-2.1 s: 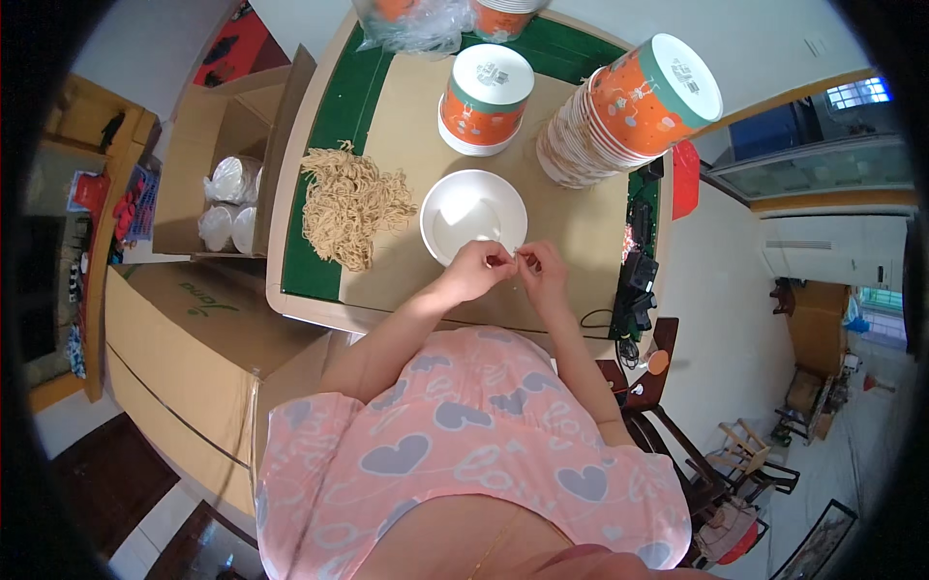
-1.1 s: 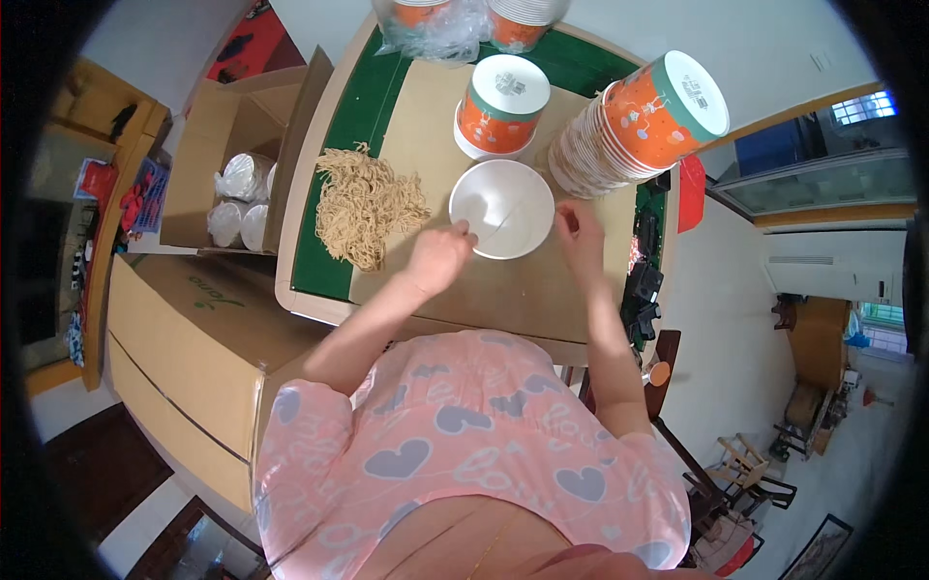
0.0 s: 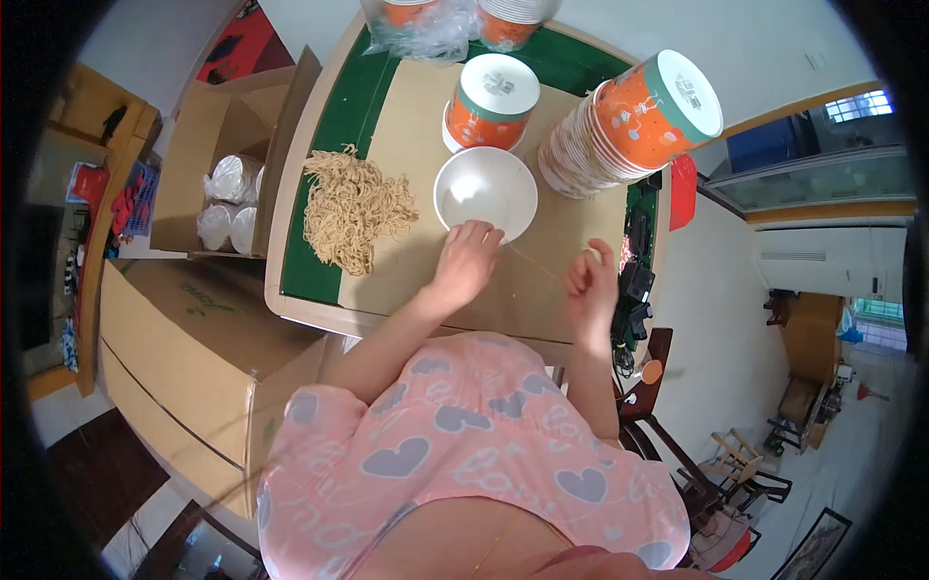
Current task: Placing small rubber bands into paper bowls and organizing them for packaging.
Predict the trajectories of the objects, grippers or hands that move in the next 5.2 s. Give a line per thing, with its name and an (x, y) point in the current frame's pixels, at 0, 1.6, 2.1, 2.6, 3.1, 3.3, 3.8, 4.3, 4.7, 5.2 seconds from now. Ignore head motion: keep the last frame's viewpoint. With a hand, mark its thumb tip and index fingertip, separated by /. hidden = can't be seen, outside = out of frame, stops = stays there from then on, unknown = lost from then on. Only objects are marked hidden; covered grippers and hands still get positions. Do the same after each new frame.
orange and green paper bowl with white inside: (485, 194) (463, 222) (463, 222) (468, 224) (471, 226) (472, 227) (467, 226) (473, 225) (472, 228) (465, 224)
thin tan string: (534, 262) (495, 269) (507, 270) (513, 266) (515, 270) (516, 271) (512, 242) stops
left hand: (495, 251)/(497, 237) (507, 284)/(502, 291) (498, 274)/(495, 269) (506, 254)/(510, 244) (507, 258)/(511, 250) (511, 256)/(512, 252) (509, 246)/(505, 241) (493, 238)/(486, 225) (509, 257)/(506, 248) (496, 248)/(502, 246)
right hand: (587, 255)/(592, 242) (516, 286)/(515, 285) (513, 272)/(513, 271) (527, 257)/(523, 256) (524, 258)/(520, 254) (525, 257)/(520, 255) (519, 248)/(522, 241) (518, 250)/(520, 248) (517, 250)/(519, 250) (518, 240)/(521, 238)

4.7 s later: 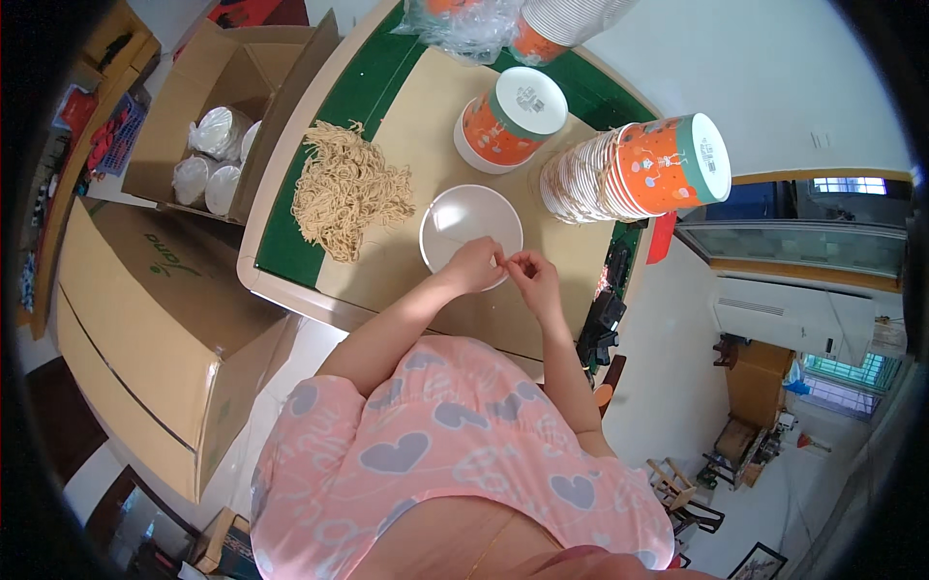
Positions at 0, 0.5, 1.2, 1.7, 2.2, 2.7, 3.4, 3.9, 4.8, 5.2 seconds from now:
thin tan string: (502, 262) (504, 259) (503, 250) (503, 251) (509, 247) (509, 255) (501, 254) (496, 252) (493, 250) (486, 251)
left hand: (499, 269)/(497, 260) (490, 259)/(495, 258) (496, 260)/(495, 254) (490, 266)/(495, 259) (491, 267)/(498, 261) (493, 264)/(494, 260) (499, 253)/(497, 255) (493, 252)/(492, 254) (486, 252)/(486, 249) (476, 250)/(475, 248)
right hand: (509, 265)/(510, 264) (513, 255)/(516, 253) (508, 248)/(510, 248) (507, 253)/(509, 253) (516, 249)/(511, 237) (517, 256)/(519, 253) (509, 258)/(510, 254) (506, 263)/(505, 255) (501, 258)/(506, 251) (495, 257)/(497, 249)

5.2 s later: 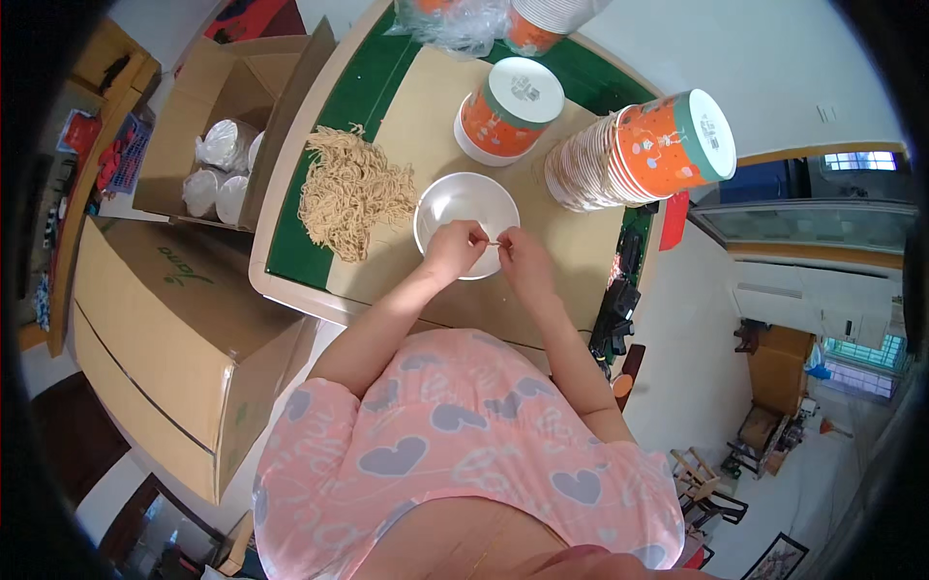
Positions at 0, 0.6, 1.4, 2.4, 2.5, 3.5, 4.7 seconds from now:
orange and green paper bowl with white inside: (466, 223) (472, 227) (472, 232) (473, 232) (473, 232) (464, 238) (702, 113)
thin tan string: (492, 244) (495, 248) (496, 247) (498, 253) (498, 252) (529, 281) (747, 172)
left hand: (482, 243)/(481, 241) (486, 246)/(485, 244) (488, 246)/(485, 243) (493, 254)/(489, 249) (492, 255)/(488, 249) (524, 283)/(521, 283) (628, 85)/(656, 32)
right hand: (501, 250)/(503, 241) (503, 253)/(504, 244) (500, 253)/(502, 250) (504, 256)/(507, 253) (505, 256)/(508, 253) (517, 276)/(517, 269) (758, 158)/(759, 138)

